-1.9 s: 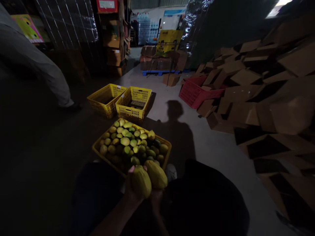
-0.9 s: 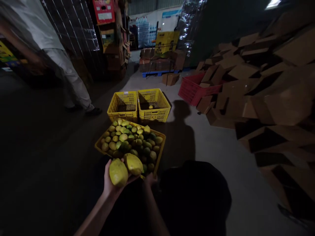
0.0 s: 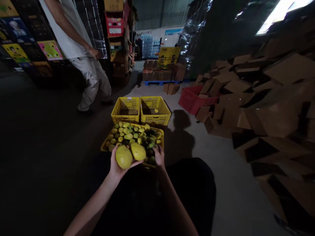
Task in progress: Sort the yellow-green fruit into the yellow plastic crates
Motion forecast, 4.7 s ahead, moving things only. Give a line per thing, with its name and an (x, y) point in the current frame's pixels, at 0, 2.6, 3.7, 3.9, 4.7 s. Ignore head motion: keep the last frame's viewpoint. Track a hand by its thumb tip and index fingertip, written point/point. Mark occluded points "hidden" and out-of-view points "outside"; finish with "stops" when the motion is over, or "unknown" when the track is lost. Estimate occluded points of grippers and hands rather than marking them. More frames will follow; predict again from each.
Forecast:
large yellow-green lemon: (124, 157) (126, 133) (127, 132) (127, 134) (118, 135)
large yellow lemon: (138, 151) (135, 127) (144, 127) (144, 129) hidden
left hand: (119, 145)/(126, 145) (123, 126)/(127, 125) (122, 126)/(128, 125) (125, 131)/(130, 129) (114, 131)/(117, 128)

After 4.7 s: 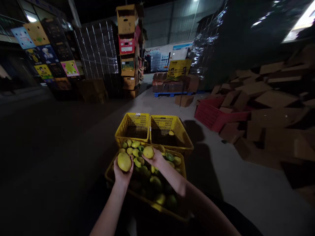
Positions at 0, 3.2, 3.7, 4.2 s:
yellow plastic crate full of fruit: (148, 180) (148, 173) stops

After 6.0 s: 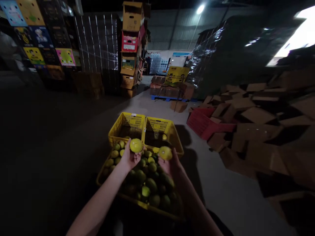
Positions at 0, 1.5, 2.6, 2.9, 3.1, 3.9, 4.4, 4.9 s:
round yellow-green lemon: (136, 146) (139, 140) (144, 140) (140, 145) (142, 146) (147, 141) (146, 140) (145, 144)
oval yellow lemon: (165, 153) hidden (157, 144) (153, 148) (154, 149) (162, 144) (159, 145) (158, 148)
left hand: (133, 140)/(142, 144) (139, 140)/(139, 138) (141, 141)/(141, 137) (142, 140)/(141, 139) (144, 141)/(144, 140) (150, 150)/(141, 136) (142, 140)/(141, 139) (142, 139)/(145, 142)

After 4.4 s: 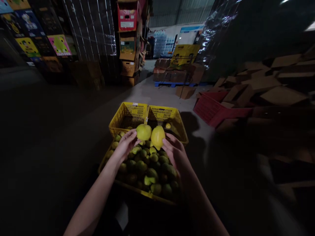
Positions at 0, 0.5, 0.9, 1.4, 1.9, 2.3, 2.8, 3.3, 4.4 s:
round yellow-green lemon: (144, 132) (142, 136) (144, 139) (141, 133) (141, 130) (139, 135) (137, 140) (106, 133) (146, 160)
oval yellow lemon: (158, 137) (157, 139) (157, 139) (159, 135) (160, 135) (163, 139) (166, 146) (136, 146) hidden
left hand: (138, 132)/(138, 130) (139, 130)/(143, 134) (142, 132)/(146, 137) (145, 142)/(138, 127) (135, 133)/(140, 127) (133, 128)/(142, 127) (134, 130)/(142, 133) (103, 130)/(110, 127) (145, 147)/(147, 145)
right hand: (162, 139)/(162, 133) (162, 135)/(157, 136) (163, 135)/(157, 134) (156, 143)/(164, 132) (166, 137)/(163, 133) (167, 134)/(160, 136) (167, 135)/(159, 138) (139, 133)/(135, 134) (187, 152)/(185, 149)

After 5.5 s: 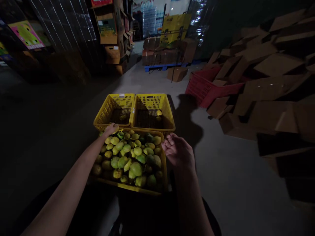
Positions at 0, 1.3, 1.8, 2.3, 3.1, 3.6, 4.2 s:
yellow lemon with green tinge: hidden (70, 142) (100, 136) (120, 144) (104, 138) (107, 145) (104, 144)
green lemon: hidden (148, 137) (120, 143) (121, 140) (122, 134) (111, 135) hidden
right hand: (172, 137)/(174, 135) (148, 139)/(150, 136) (117, 144)/(121, 141) unknown

